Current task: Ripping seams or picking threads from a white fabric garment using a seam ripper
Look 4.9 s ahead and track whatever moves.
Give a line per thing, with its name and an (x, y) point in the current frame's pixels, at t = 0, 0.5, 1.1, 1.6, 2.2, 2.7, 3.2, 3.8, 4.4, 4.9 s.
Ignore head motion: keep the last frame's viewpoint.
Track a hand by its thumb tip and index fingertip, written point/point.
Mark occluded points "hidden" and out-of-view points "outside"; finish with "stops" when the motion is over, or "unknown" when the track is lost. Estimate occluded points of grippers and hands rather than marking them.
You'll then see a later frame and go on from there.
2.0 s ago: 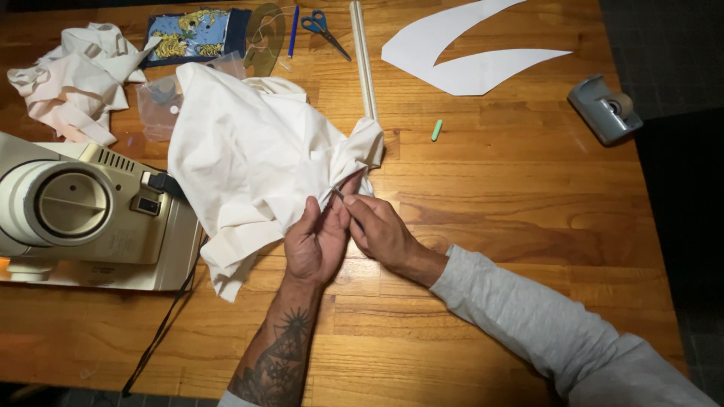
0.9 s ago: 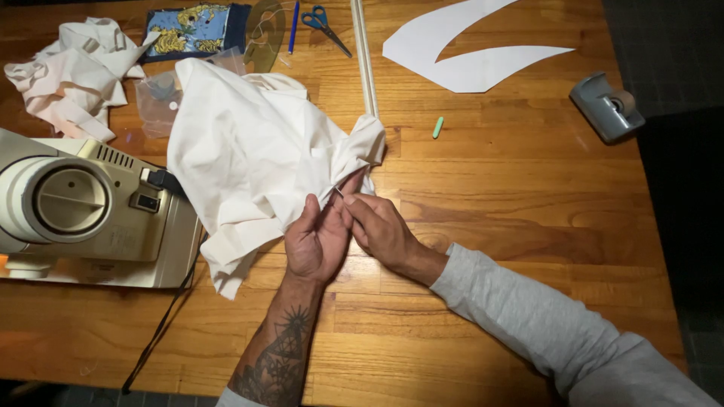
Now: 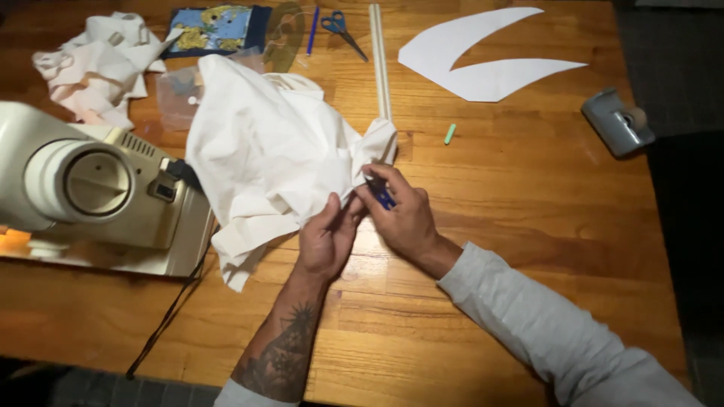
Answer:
blue-handled thread snips: (379, 191) (388, 187) (380, 203) (384, 192) (357, 202) (359, 211) (362, 206) (362, 204) (363, 204) (357, 202)
left hand: (330, 189)/(367, 178) (320, 184)/(361, 211) (335, 185)/(370, 222) (338, 185)/(349, 200) (341, 187)/(339, 214) (338, 186)/(332, 218) (344, 186)/(343, 218) (343, 190)/(360, 194) (342, 189)/(349, 217) (341, 186)/(363, 190)
right hand: (362, 189)/(367, 164) (376, 179)/(387, 190) (363, 202)/(361, 190) (378, 189)/(371, 179) (358, 201)/(352, 228) (359, 219)/(355, 224) (361, 205)/(358, 227) stops

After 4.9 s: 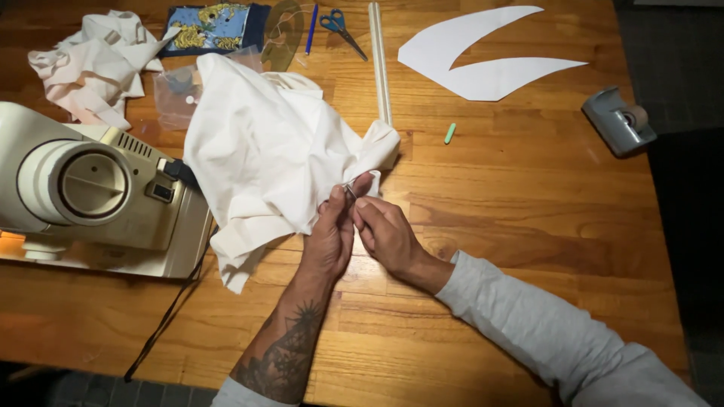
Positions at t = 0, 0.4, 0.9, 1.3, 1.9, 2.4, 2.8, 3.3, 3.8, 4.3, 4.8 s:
blue-handled thread snips: (356, 203) (357, 202) (357, 202) (357, 202) (357, 202) (379, 194) (385, 193) stops
left hand: (340, 188)/(362, 191) (338, 190)/(361, 177) (338, 191)/(359, 176) (338, 190)/(359, 175) (337, 190)/(361, 176) (342, 190)/(361, 175) (344, 189)/(356, 200) (353, 194)/(336, 187) (336, 187)/(352, 202) (339, 191)/(358, 192) (336, 179)/(360, 190)
right hand: (360, 203)/(356, 229) (362, 203)/(357, 227) (359, 209)/(356, 231) (362, 202)/(356, 228) (362, 202)/(356, 227) (359, 191)/(368, 173) (364, 189)/(368, 183) (366, 186)/(368, 180) (373, 188)/(377, 187) (383, 189)/(377, 184) (379, 193)/(375, 190)

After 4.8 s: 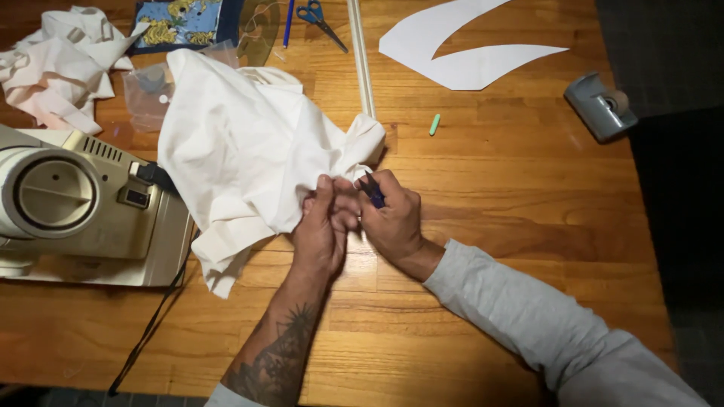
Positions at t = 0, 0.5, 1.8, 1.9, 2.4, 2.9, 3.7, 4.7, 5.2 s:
blue-handled thread snips: (372, 190) (376, 185) (346, 200) stops
left hand: (319, 177)/(345, 187) (321, 180)/(324, 200) (318, 183)/(326, 197) (317, 182)/(325, 197) (317, 182)/(324, 202) (318, 183)/(321, 208) (317, 184)/(319, 213) stops
right hand: (365, 189)/(360, 186) (367, 184)/(369, 181) (350, 199)/(342, 224) (350, 199)/(343, 225) (349, 199)/(341, 225) (351, 197)/(343, 222) (349, 198)/(343, 223) (346, 214)/(346, 221) (349, 198)/(344, 222)

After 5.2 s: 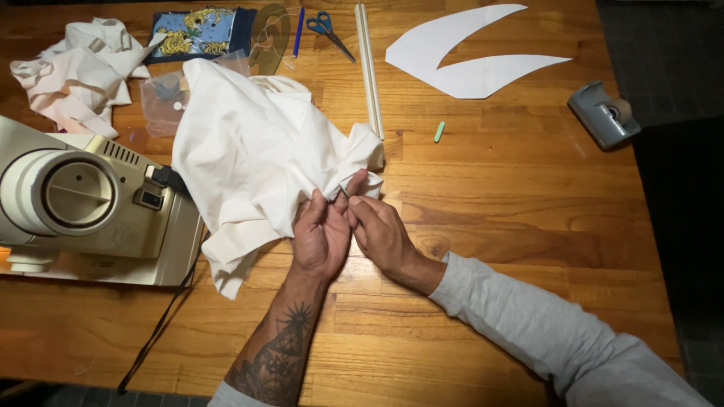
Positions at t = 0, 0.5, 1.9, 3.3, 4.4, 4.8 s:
blue-handled thread snips: (348, 200) (350, 200) (350, 201) (372, 191) (373, 191) (368, 204)
left hand: (320, 191)/(321, 214) (319, 188)/(321, 217) (316, 191)/(333, 180) (325, 189)/(346, 180) (320, 187)/(349, 214) (334, 182)/(343, 196)
right hand: (355, 202)/(350, 224) (356, 200)/(350, 225) (355, 200)/(349, 226) (354, 188)/(362, 178) (358, 183)/(365, 179) (355, 197)/(356, 191)

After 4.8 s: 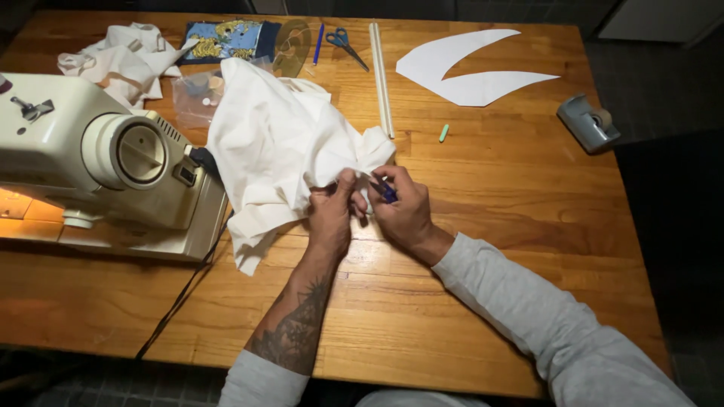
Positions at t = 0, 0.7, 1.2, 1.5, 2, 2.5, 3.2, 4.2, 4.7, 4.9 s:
blue-handled thread snips: (385, 189) (389, 187) (363, 191) (364, 186) (364, 186) (366, 186) (379, 194) (390, 177) (365, 182) (362, 182)
left hand: (355, 169)/(361, 184) (348, 177)/(356, 180) (346, 172)/(361, 173) (348, 173)/(361, 179) (349, 171)/(366, 170) (349, 174)/(364, 177) (346, 172)/(359, 182) (340, 177)/(359, 184) (338, 172)/(360, 169) (337, 172)/(357, 168)
right hand: (373, 183)/(375, 176) (378, 186)/(380, 181) (368, 191)/(361, 217) (370, 187)/(364, 210) (369, 186)/(364, 210) (370, 187)/(367, 213) (365, 191)/(372, 203) (382, 175)/(378, 169) (369, 190)/(362, 206) (367, 187)/(362, 206)

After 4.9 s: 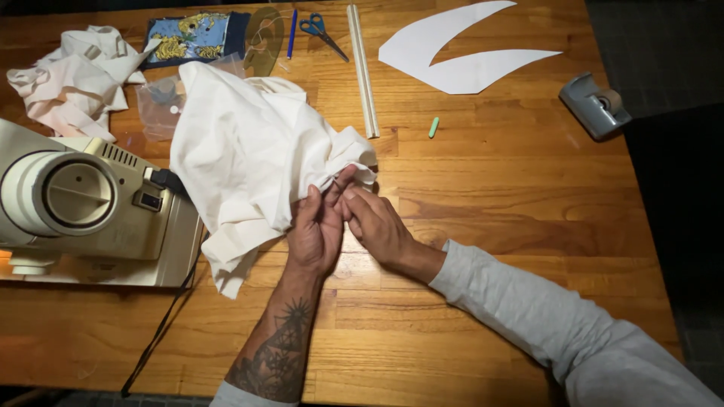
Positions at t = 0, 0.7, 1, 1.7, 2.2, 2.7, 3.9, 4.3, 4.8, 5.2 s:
blue-handled thread snips: (343, 191) (346, 189) (345, 189) (346, 188) (345, 188) (345, 188) (351, 186) (373, 199) (386, 172) (386, 174)
left hand: (314, 184)/(335, 178) (317, 184)/(335, 187) (314, 183)/(335, 183) (317, 184)/(336, 189) (316, 186)/(329, 199) (315, 187)/(334, 186) (319, 187)/(339, 176) (320, 188)/(340, 172) (342, 194)/(354, 211) (349, 207)/(363, 229)
right hand: (348, 197)/(345, 216) (353, 190)/(346, 217) (352, 189)/(347, 216) (353, 189)/(349, 213) (352, 190)/(349, 216) (353, 190)/(350, 216) (356, 186)/(353, 213) (351, 187)/(361, 203) (358, 168)/(366, 186) (364, 168)/(367, 179)

